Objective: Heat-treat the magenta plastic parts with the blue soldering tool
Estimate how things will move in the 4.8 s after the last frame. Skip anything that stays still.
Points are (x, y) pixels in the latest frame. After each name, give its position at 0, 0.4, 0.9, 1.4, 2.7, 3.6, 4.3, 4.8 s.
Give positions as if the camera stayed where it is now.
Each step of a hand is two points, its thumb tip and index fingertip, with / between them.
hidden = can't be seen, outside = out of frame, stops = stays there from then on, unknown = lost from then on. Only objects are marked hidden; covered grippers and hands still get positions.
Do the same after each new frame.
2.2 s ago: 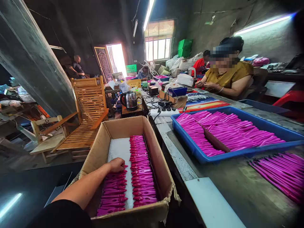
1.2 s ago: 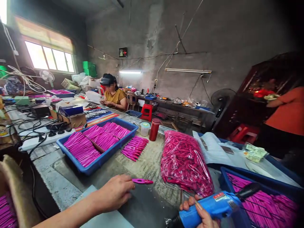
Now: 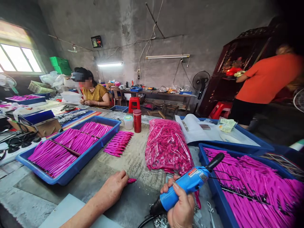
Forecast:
left hand: (126, 182)/(126, 186) (126, 183)/(126, 188) (126, 183)/(125, 189) (124, 186)/(123, 192) (129, 181)/(129, 185) stops

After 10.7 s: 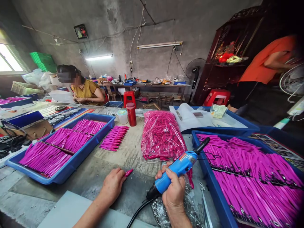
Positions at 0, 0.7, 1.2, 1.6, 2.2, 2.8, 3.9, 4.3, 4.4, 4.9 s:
blue corded handheld power tool: (177, 169) (177, 170) (176, 169) (178, 169) (151, 149) (139, 147) (133, 147) (148, 151) (153, 152) (162, 156)
magenta plastic clip: (127, 174) (127, 173) (125, 170) (128, 174) (130, 175) (130, 176) (130, 176) (130, 176) (132, 177) (134, 180)
left hand: (124, 176)/(124, 181) (124, 176)/(124, 181) (123, 172)/(123, 178) (125, 175)/(125, 181) (126, 178)/(127, 182) (126, 178)/(128, 182) (126, 177)/(129, 180) (126, 178)/(128, 183) (127, 179)/(128, 184) (130, 181)/(130, 186)
right hand: (167, 166)/(169, 164) (167, 167)/(169, 165) (167, 167)/(170, 163) (165, 167)/(169, 164) (136, 155)/(142, 150) (126, 153)/(132, 147) (119, 158)/(123, 154) (131, 156)/(138, 149) (135, 157)/(142, 150) (144, 160)/(151, 153)

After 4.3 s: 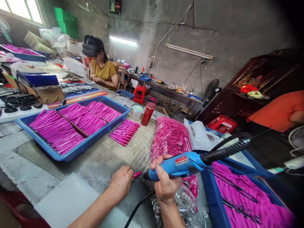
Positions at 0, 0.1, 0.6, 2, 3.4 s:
blue corded handheld power tool: (180, 166) (185, 169) (192, 176) (192, 179) (170, 159)
right hand: (158, 164)/(165, 158) (163, 167)/(170, 161) (171, 172)/(176, 167) (173, 175)/(177, 170) (154, 160)/(159, 155)

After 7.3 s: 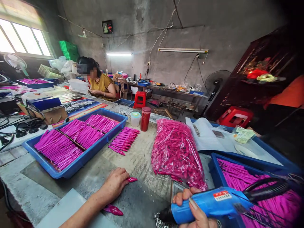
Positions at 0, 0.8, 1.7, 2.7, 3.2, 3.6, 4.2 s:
blue corded handheld power tool: hidden (212, 202) (195, 187) (168, 165) (159, 164) (172, 171) (198, 189)
magenta plastic clip: (130, 180) (140, 186) (141, 186) (142, 186) (143, 186) (143, 186) (142, 182)
left hand: (130, 180)/(128, 183) (137, 186)/(136, 190) (138, 187)/(138, 190) (139, 187)/(140, 190) (137, 187)/(141, 190) (138, 186)/(140, 189) (138, 185)/(138, 187)

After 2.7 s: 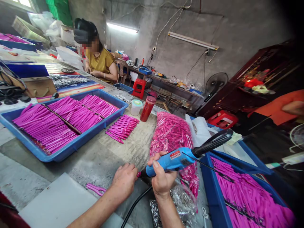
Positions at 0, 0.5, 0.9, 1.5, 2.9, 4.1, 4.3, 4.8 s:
blue corded handheld power tool: (174, 160) (163, 157) (179, 167) (204, 187) (203, 188) (200, 187) (200, 186) (197, 184)
right hand: (155, 160)/(161, 155) (144, 160)/(149, 156) (158, 164)/(165, 158) (180, 180)/(186, 173) (184, 183)/(187, 177) (182, 183)/(184, 177) (182, 182)/(185, 177) (178, 178)/(181, 172)

